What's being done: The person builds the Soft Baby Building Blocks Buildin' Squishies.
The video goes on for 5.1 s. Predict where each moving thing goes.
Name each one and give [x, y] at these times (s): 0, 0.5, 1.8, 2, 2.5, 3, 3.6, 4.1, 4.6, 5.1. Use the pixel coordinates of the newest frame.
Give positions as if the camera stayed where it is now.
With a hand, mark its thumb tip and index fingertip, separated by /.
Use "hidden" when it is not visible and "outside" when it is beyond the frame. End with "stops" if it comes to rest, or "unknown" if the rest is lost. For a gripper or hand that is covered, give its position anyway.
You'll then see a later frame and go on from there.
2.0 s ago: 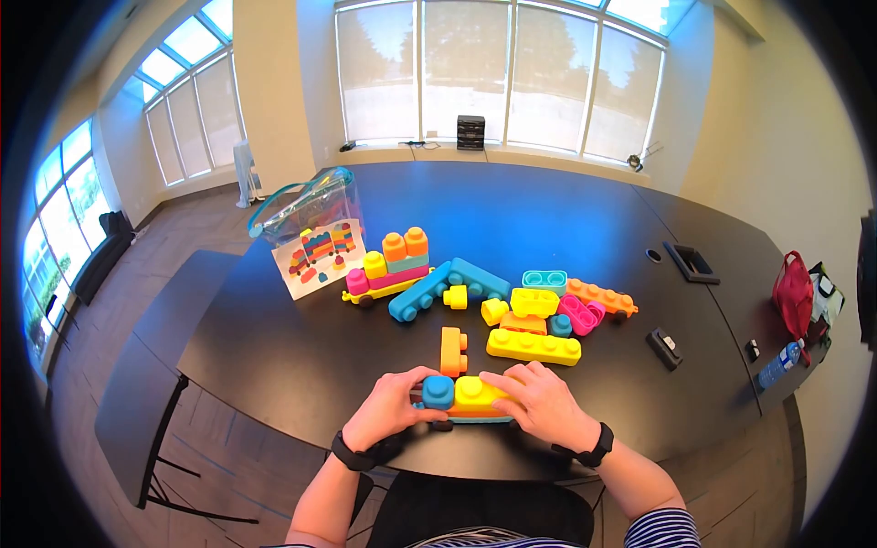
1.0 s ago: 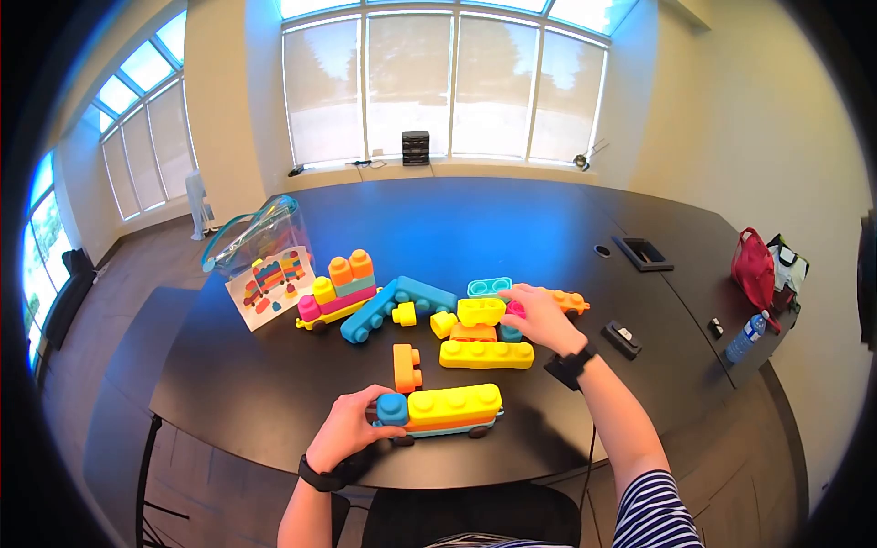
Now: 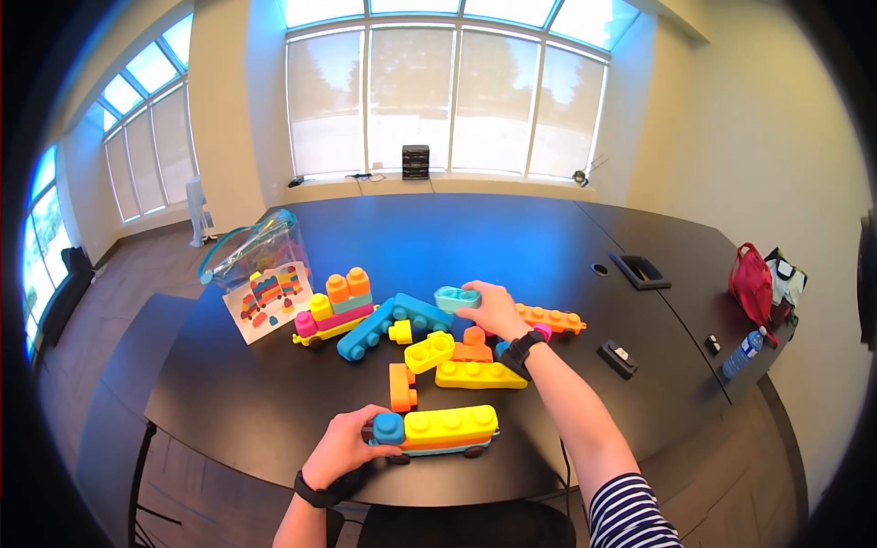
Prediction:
block train car with light blue wheeled base: [438, 433] [440, 434] [430, 443] [424, 445] [434, 439] [434, 441] [433, 441] [432, 444] [432, 440] [443, 442]
pink two-stud block: [541, 332] [541, 332] [541, 332] [541, 332] [541, 332] [515, 333] [478, 381] [465, 416] [464, 417] [477, 418]
mint two-stud block: [458, 299] [419, 329] stops
left hand: [402, 450]/[392, 418] [403, 452]/[393, 418] [396, 448]/[385, 414] [398, 447]/[385, 415] [401, 451]/[391, 408] [398, 440]/[395, 396] [397, 440]/[394, 396] [396, 441]/[393, 397] [395, 438]/[393, 396] [363, 355]/[342, 325]
right hand: [459, 315]/[459, 291] [458, 312]/[459, 296] [409, 424]/[382, 404] [405, 434]/[383, 406] [502, 321]/[501, 293] [506, 337]/[511, 317] [495, 377]/[495, 344] [482, 426]/[469, 410] [479, 428]/[469, 417] [482, 425]/[477, 417]

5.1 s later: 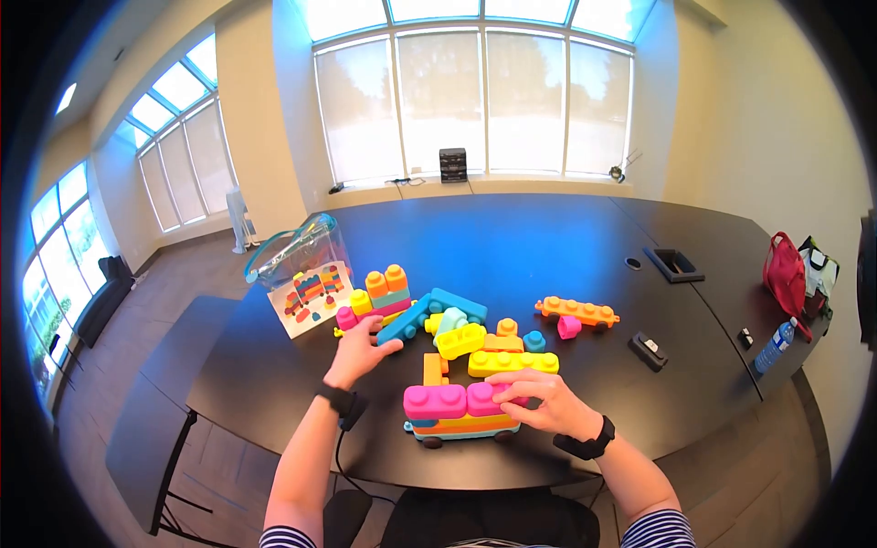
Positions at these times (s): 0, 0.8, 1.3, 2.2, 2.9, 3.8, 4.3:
block train car with light blue wheeled base: [465, 421] [469, 422] [472, 422] [467, 423] [476, 423] [554, 410] [559, 410]
pink two-stud block: [434, 401] [439, 403] [439, 401] [437, 412] [454, 415] [533, 405] [532, 407]
pink two-stud block: [496, 397] [503, 398] [503, 398] [491, 411] [504, 412] [586, 400] [587, 401]
long blue four-stud block: [404, 322] [418, 300] [468, 346] [467, 390] [477, 393] [561, 384] [559, 383]
left hand: [398, 345]/[380, 318] [400, 335]/[388, 311] [417, 354]/[431, 341] [436, 422]/[442, 376] [449, 424]/[455, 379] [495, 314]/[495, 301] [509, 329]/[515, 321]
right hand: [504, 408]/[500, 400] [508, 411]/[500, 398] [508, 354]/[497, 306] [494, 404]/[490, 370] [509, 396]/[506, 374] [601, 367]/[594, 364] [600, 368]/[593, 363]

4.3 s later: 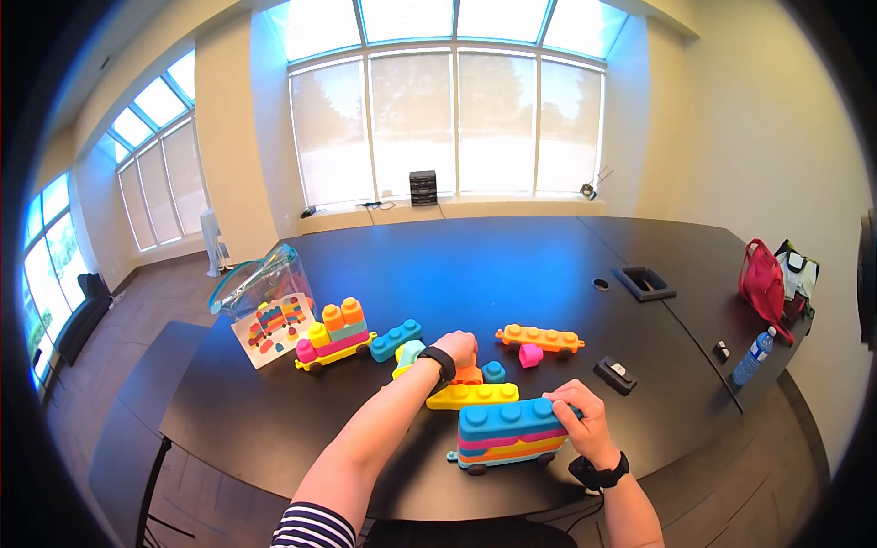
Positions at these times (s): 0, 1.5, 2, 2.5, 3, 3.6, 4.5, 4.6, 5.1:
block train car with light blue wheeled base: [511, 445] [503, 452] [558, 439] [565, 398] [544, 377] [505, 359] [427, 314] [425, 315] [415, 318]
pink two-stud block: [484, 443] [476, 443] [535, 431] [550, 376] [526, 355] [485, 331] [407, 305] [406, 308] [394, 309]
pink two-stud block: [541, 436] [524, 442] [587, 435] [591, 401] [569, 378] [526, 358] [452, 305] [451, 305] [440, 308]
long blue four-stud block: [513, 418] [517, 424] [574, 414] [580, 372] [555, 350] [513, 329] [431, 288] [429, 289] [418, 292]
blue three-stud block: [396, 340] [396, 340] [410, 329] [415, 346] [419, 350] [423, 355] [408, 365] stops
mint two-stud block: [410, 353] [410, 353] [410, 353] [410, 353] [405, 391] [397, 388] [386, 384] stops
orange two-stud block: [466, 375] [466, 375] [466, 375] [466, 375] [466, 381] [456, 407] [450, 399] stops
small orange one-stud block: [467, 358] [467, 415] [531, 397] [553, 336] [525, 317] [485, 294] [396, 276] [394, 280] [382, 280]
small blue one-stud block: [493, 373] [493, 373] [493, 373] [493, 373] [493, 373] [466, 376] [456, 372] stops
left hand: [468, 359]/[475, 351] [468, 421]/[485, 387] [427, 343]/[408, 321] [423, 364]/[428, 346] [465, 380]/[467, 338] [468, 403]/[473, 363] [338, 348]/[325, 323] stops
right hand: [554, 403]/[546, 398] [529, 433]/[542, 394] [586, 445]/[598, 412] [586, 411]/[608, 383] [565, 391]/[582, 360] [523, 370]/[539, 342] [458, 318]/[454, 298] [457, 317]/[452, 297] [448, 320]/[446, 301]

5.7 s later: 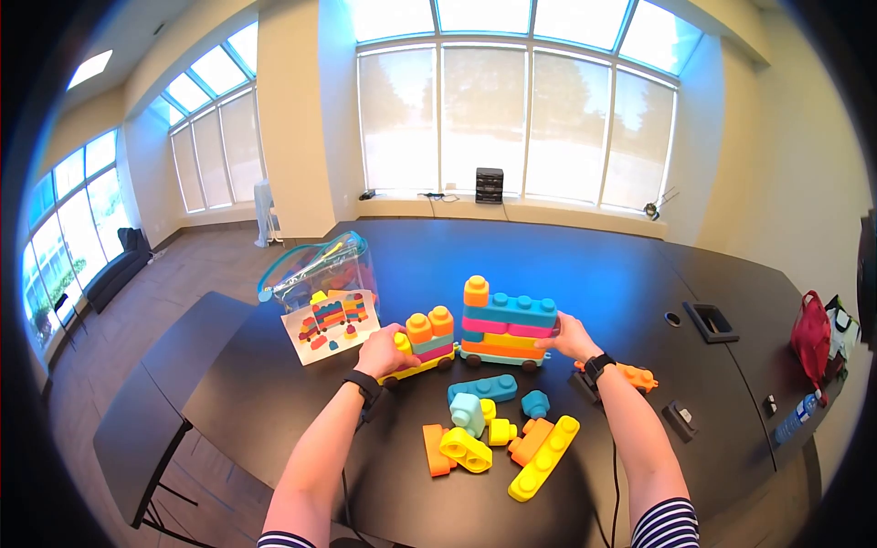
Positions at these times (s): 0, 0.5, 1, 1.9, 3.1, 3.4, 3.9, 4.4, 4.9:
orange wheeled train base: [632, 377] [614, 371] [620, 354] [523, 493] [526, 499] [526, 499] [526, 499] [526, 499] [517, 507]
blue three-stud block: [482, 389] [482, 389] [482, 389] [482, 389] [480, 385] [481, 382] [518, 481] [518, 492] [512, 494]
small blue one-stud block: [534, 404] [534, 404] [534, 404] [534, 404] [534, 404] [569, 405] [564, 410] stops
left hand: [420, 366]/[403, 331] [370, 418]/[350, 376] [513, 535]/[543, 503] [408, 424]/[408, 394] [455, 399]/[454, 374] [454, 403]/[450, 372] [487, 499]/[493, 467] [488, 508]/[492, 476] [487, 509]/[490, 476]
right hand: [535, 345]/[539, 322] [633, 379]/[626, 359] [626, 385]/[637, 361] [548, 510]/[548, 481] [576, 396]/[586, 368] [573, 402]/[576, 386] [544, 495]/[539, 458] [545, 503]/[544, 476] [541, 504]/[539, 479]

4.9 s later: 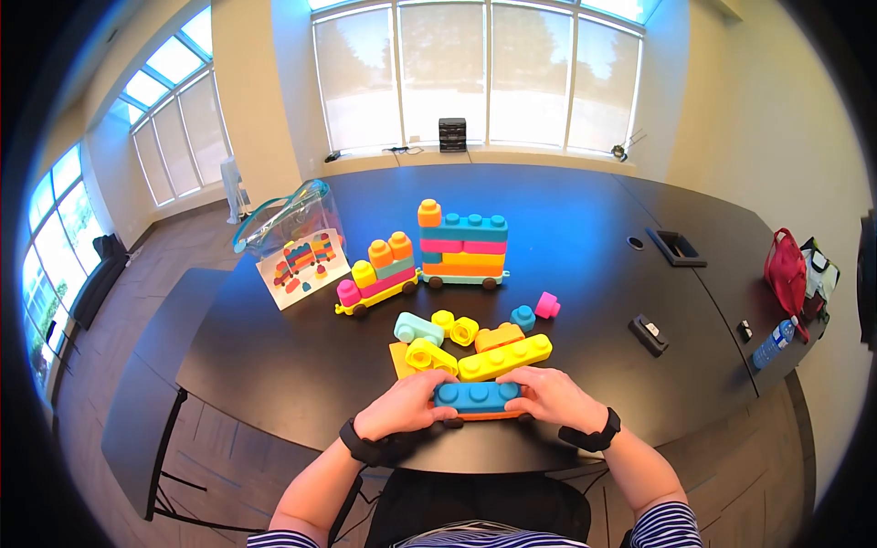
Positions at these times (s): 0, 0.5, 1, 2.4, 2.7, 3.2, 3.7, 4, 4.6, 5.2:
orange wheeled train base: [486, 415] [486, 415] [484, 416] [477, 417] [478, 418] [479, 418] [477, 418] [488, 418] [460, 420] [454, 419]
blue three-stud block: [477, 397] [466, 401] [464, 402] [462, 399] [462, 399] [462, 400] [461, 401] [474, 400] [446, 412] [449, 413]
orange two-stud block: [499, 337] [499, 337] [499, 337] [499, 337] [499, 337] [499, 337] [492, 337] [490, 325] [449, 395] [450, 396]
small yellow one-stud block: [465, 332] [465, 332] [461, 330] [519, 398] [519, 398] [520, 399] [520, 398] [532, 397] stops
left hand: [455, 416]/[456, 383] [443, 420]/[447, 388] [444, 420]/[446, 386] [442, 419]/[445, 388] [443, 419]/[444, 385] [443, 422]/[443, 386] [438, 424]/[437, 386] [450, 422]/[445, 386] [451, 421]/[442, 396] [419, 406]/[409, 371]
right hand: [507, 408]/[502, 383] [508, 375]/[504, 354] [467, 343]/[457, 317] [517, 415]/[510, 386] [517, 415]/[510, 384] [513, 374]/[509, 351] [499, 349]/[488, 326] [491, 343]/[489, 312] [455, 410]/[437, 368] [462, 410]/[442, 371]

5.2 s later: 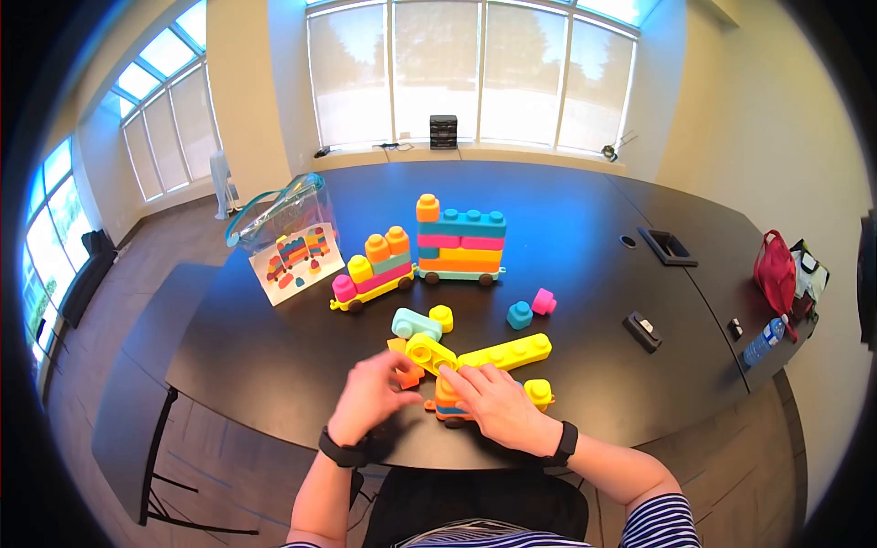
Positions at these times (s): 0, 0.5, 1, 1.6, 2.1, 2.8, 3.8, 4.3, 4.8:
orange wheeled train base: [459, 415] [484, 422] [484, 422] [496, 416] [487, 415] [489, 414] [487, 415] stops
blue three-stud block: [454, 410] [483, 415] [483, 415] [492, 406] [484, 409] [481, 409] [479, 410] stops
yellow two-stud block: [432, 355] [432, 355] [432, 355] [432, 355] [432, 355] [424, 365] [473, 367] [481, 367] [463, 374]
orange two-stud block: [404, 364] [394, 366] [443, 358] [537, 375] [526, 388] [524, 386] [519, 388] [517, 390] [510, 388]
orange two-stud block: [456, 392] [476, 404] [476, 404] [472, 389] [470, 388] [473, 389] [472, 397] stops
left hand: [421, 403]/[409, 367] [406, 394]/[390, 339] [461, 398]/[435, 311] [457, 412]/[455, 367] [455, 411]/[453, 372] [404, 378]/[406, 358] [449, 394]/[461, 352] [463, 396]/[479, 356] [444, 410]/[468, 371]
right hand: [465, 406]/[445, 367] [480, 393]/[480, 340] [445, 371]/[447, 323] [542, 392]/[526, 360] [533, 403]/[515, 377] [527, 397]/[518, 375] [526, 397]/[515, 375] [521, 398]/[511, 375] [513, 402]/[501, 379]

